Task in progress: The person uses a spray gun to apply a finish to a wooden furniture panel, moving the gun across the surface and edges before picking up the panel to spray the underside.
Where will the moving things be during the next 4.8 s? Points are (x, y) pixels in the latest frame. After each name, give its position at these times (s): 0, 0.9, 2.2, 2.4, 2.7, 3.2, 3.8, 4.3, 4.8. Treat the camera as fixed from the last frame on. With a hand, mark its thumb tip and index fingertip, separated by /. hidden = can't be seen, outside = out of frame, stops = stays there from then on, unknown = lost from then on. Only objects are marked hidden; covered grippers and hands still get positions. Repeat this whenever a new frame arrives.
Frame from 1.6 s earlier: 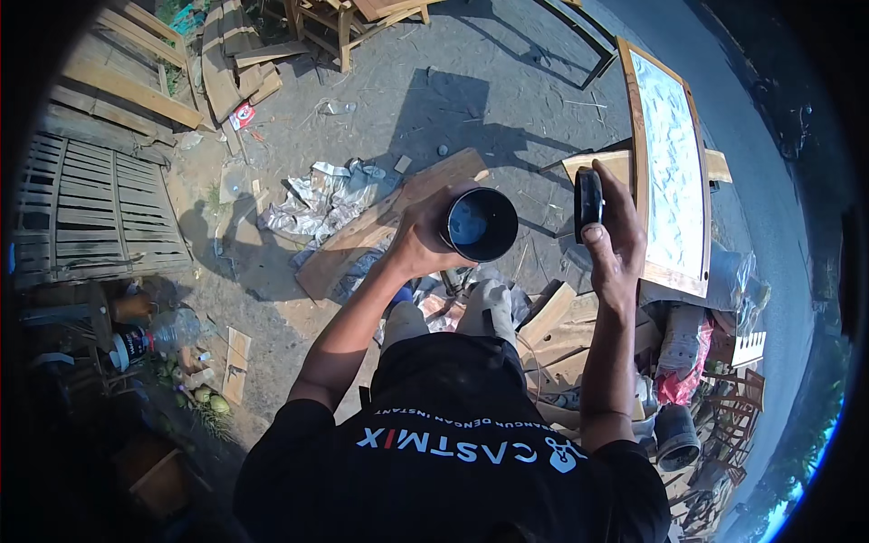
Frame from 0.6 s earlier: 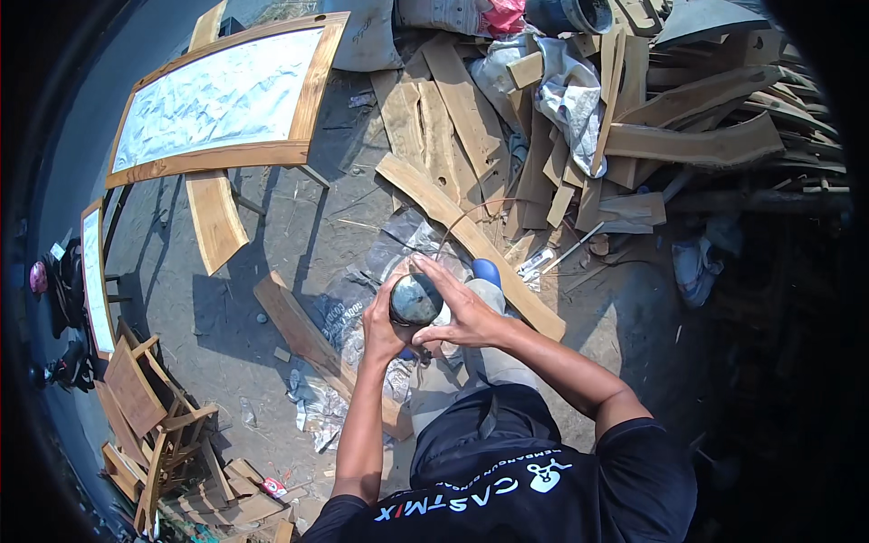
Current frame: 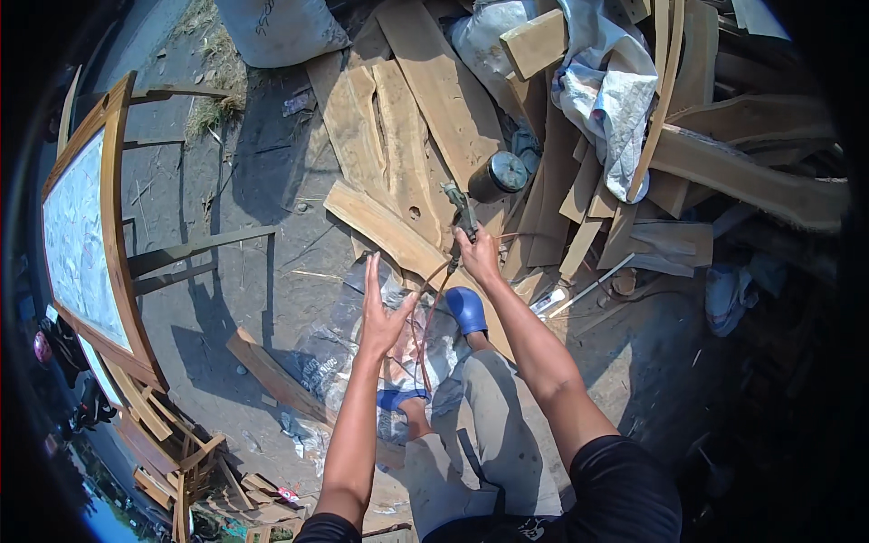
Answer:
spray gun with black cup: (478, 198) (468, 279) (454, 310) (468, 320) stops
round black cup lid: (508, 171) (513, 256) (477, 299) (484, 316) stops
large wooden panel masked with white paper: (82, 233) (82, 233) (82, 233) (82, 233) (82, 233) (82, 233) (85, 253) (107, 221) (106, 228)
left hand: (419, 305)/(378, 261) (372, 490)/(360, 475) (351, 500)/(334, 484) (310, 529)/(313, 521) (289, 541)/(296, 533) (124, 444)/(127, 439) (33, 299)/(37, 292) (43, 233)/(57, 236) (40, 238)/(53, 242)
right hand: (460, 233)/(464, 232) (426, 330)/(431, 330) (428, 351)/(447, 350) (429, 431)/(440, 426) (426, 479)/(432, 478) (270, 491)/(275, 481) (115, 223)/(167, 237) (125, 173)/(188, 181) (140, 148)/(200, 168)

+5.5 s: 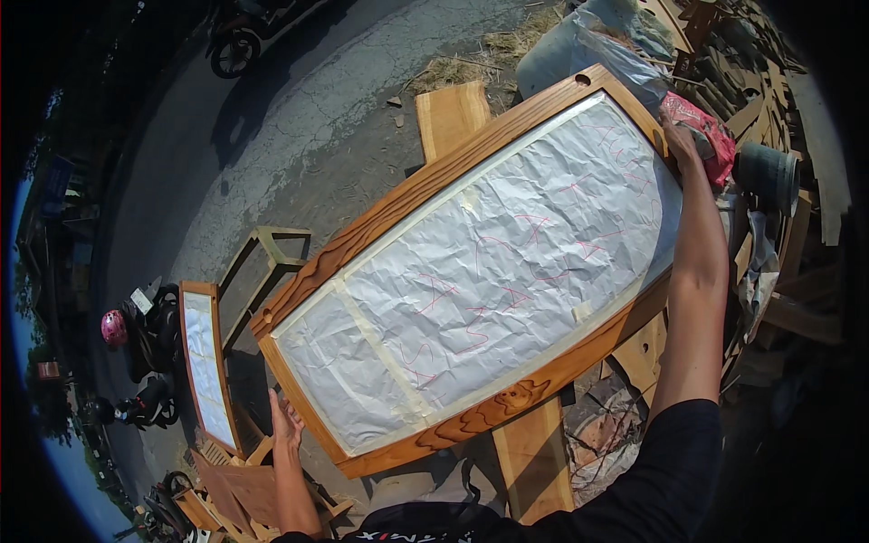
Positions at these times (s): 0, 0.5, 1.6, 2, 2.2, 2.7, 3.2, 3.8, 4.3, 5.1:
spray gun with black cup: (641, 420) (641, 420) (641, 420) (641, 420) (641, 420) (641, 420) (645, 425) outside outside (336, 497)
round black cup lid: (652, 417) (652, 417) (652, 417) (652, 417) (652, 417) (652, 417) (661, 422) outside outside (344, 493)
large wooden panel masked with white paper: (482, 271) (487, 267) (451, 298) (431, 318) stops
left hand: (270, 389)/(293, 398) (290, 390)/(311, 394) (282, 392)/(309, 382) (307, 416)/(323, 405) (374, 486)/(366, 479) (455, 531)/(443, 529) (466, 535)/(453, 531) (410, 530)/(401, 519) outside (310, 515)/(312, 505)
right hand: (662, 105)/(674, 127) (649, 92)/(664, 114) (629, 530)/(624, 523) outside (529, 541)/(523, 541) (615, 442)/(622, 448) (636, 433)/(638, 432) outside outside (304, 527)/(314, 524)

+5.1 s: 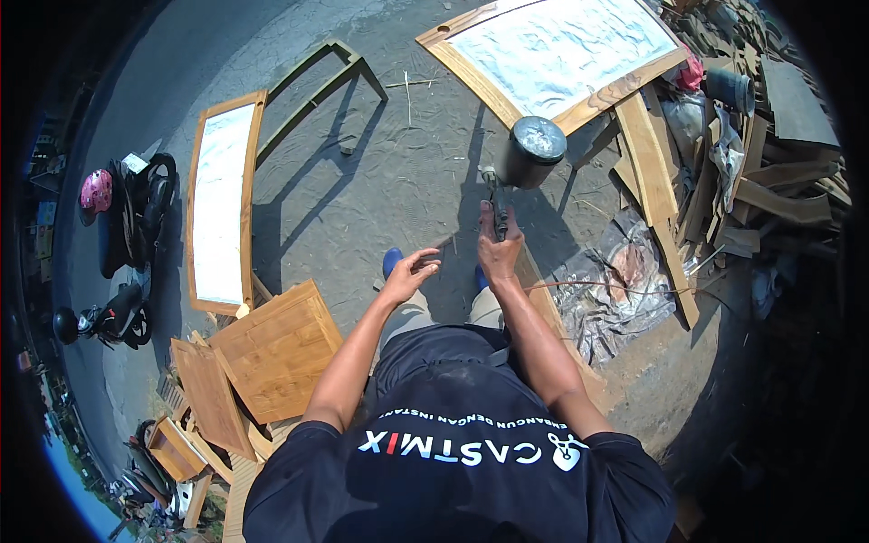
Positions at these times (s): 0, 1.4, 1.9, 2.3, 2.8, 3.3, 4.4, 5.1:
spray gun with black cup: (509, 176) (528, 186) (485, 123) (451, 83) (410, 43) (479, 103) (625, 177) (662, 121)
round black cup lid: (539, 138) (569, 168) (516, 99) (475, 51) (419, 5) (506, 73) (634, 135) (673, 78)
left hand: (434, 268)/(437, 252) (318, 256)/(320, 256) (328, 251)/(331, 251) (346, 276)/(349, 273) (345, 300)/(348, 297) (332, 290)/(334, 288) (444, 353)/(430, 340) (451, 371)/(433, 354)
right hand: (485, 208)/(489, 215) (494, 196)/(497, 211) (457, 151)/(467, 162) (432, 107)/(444, 112) (396, 66)/(412, 72) (454, 133)/(467, 141) (614, 201)/(612, 203) (645, 136)/(646, 148)

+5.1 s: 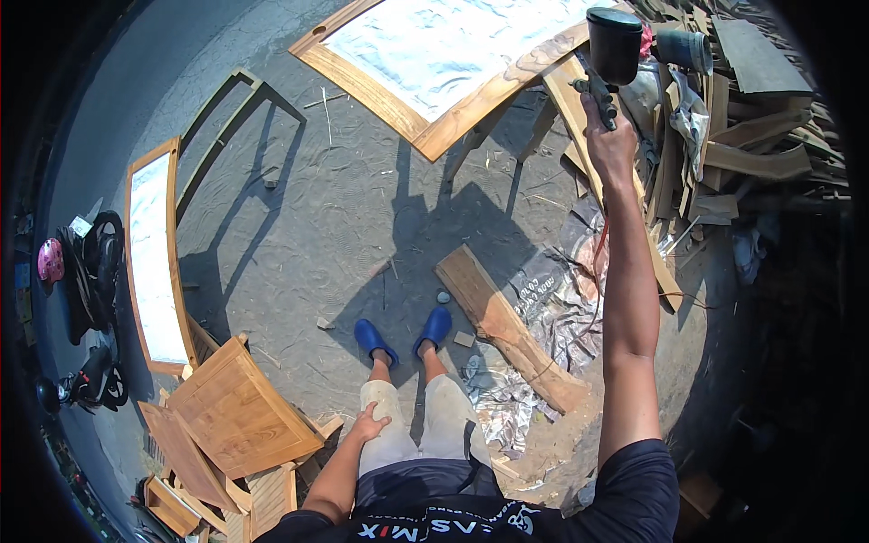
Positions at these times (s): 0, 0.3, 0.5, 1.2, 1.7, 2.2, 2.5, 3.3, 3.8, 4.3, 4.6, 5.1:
spray gun with black cup: (607, 76) (592, 86) (553, 124) (323, 93) (261, 52) outside outside outside outside outside outside outside
round black cup lid: (615, 19) (600, 20) (556, 48) (293, 34) (234, 14) outside outside outside outside outside outside outside
left hand: (392, 421)/(373, 402) (388, 416)/(372, 400) (380, 407)/(365, 394) (395, 409)/(369, 387) (367, 402)/(349, 381) (336, 383)/(333, 380) (339, 377)/(334, 376) (339, 333)/(340, 335) (300, 221)/(304, 227) (345, 266)/(345, 274) (368, 256)/(365, 264) (356, 232)/(354, 240)
right hand: (584, 100)/(590, 117) (579, 115)/(582, 135) (549, 166)/(550, 182) (316, 136)/(342, 136) (261, 87)/(287, 86) (343, 12)/(371, 30) (352, 15)/(373, 25) outside outside outside outside outside

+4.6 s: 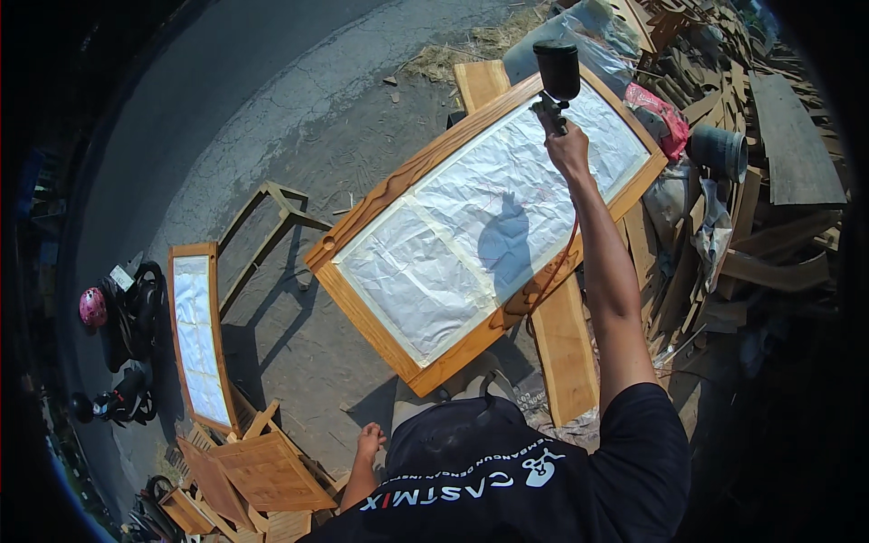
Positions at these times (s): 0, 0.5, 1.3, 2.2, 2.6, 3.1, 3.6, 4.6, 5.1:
spray gun with black cup: (554, 98) (531, 97) (599, 68) (617, 73) (602, 69) (618, 74) (640, 105) (616, 93) (619, 94)
round black cup lid: (555, 46) (525, 46) (605, 26) (630, 34) (612, 31) (632, 36) (655, 65) (633, 54) (634, 53)
left hand: (378, 424)/(376, 424) (370, 408)/(369, 407) (377, 416)/(376, 416) (386, 418)/(384, 418) (384, 421)/(381, 422) (386, 415)/(383, 416) (391, 418)/(388, 417) (385, 420)/(384, 420) (395, 424)/(392, 424)
right hand: (542, 118)/(552, 132) (526, 120)/(535, 129) (577, 77)/(587, 95) (598, 77)/(601, 94) (585, 74)/(589, 94) (602, 79)/(606, 94) (623, 109)/(626, 126) (599, 99)/(599, 118) (598, 98)/(599, 115)

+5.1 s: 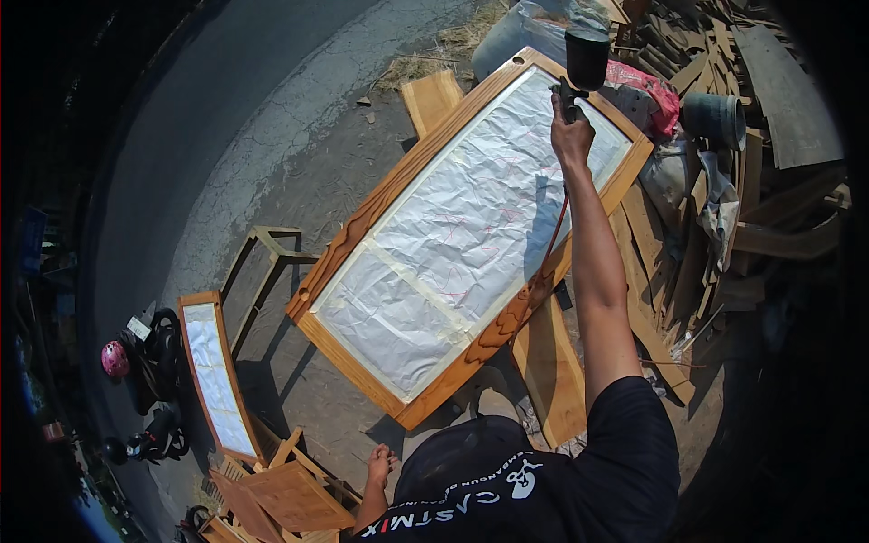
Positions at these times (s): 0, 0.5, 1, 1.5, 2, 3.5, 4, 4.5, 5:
spray gun with black cup: (577, 87) (519, 146) (364, 315) (343, 381) (441, 473) (480, 486) (418, 491) (327, 440) (284, 403)
round black cup lid: (588, 34) (519, 81) (332, 263) (304, 339) (441, 444) (491, 478) (414, 479) (300, 428) hidden
left hand: (386, 447)/(385, 445) (381, 445)/(381, 443) (365, 450)/(365, 446) (349, 456)/(351, 451) (346, 439)/(345, 432) (424, 526)/(406, 515) (415, 512)/(392, 498) (393, 506)/(377, 493) (393, 505)/(378, 493)
right hand: (551, 98)/(558, 116) (506, 170)/(516, 188) (365, 346)/(382, 343) (346, 403)/(364, 398) (432, 494)/(441, 488) (466, 498)/(473, 488) (410, 500)/(416, 495) (326, 445)/(336, 444) (289, 413)/(306, 408)

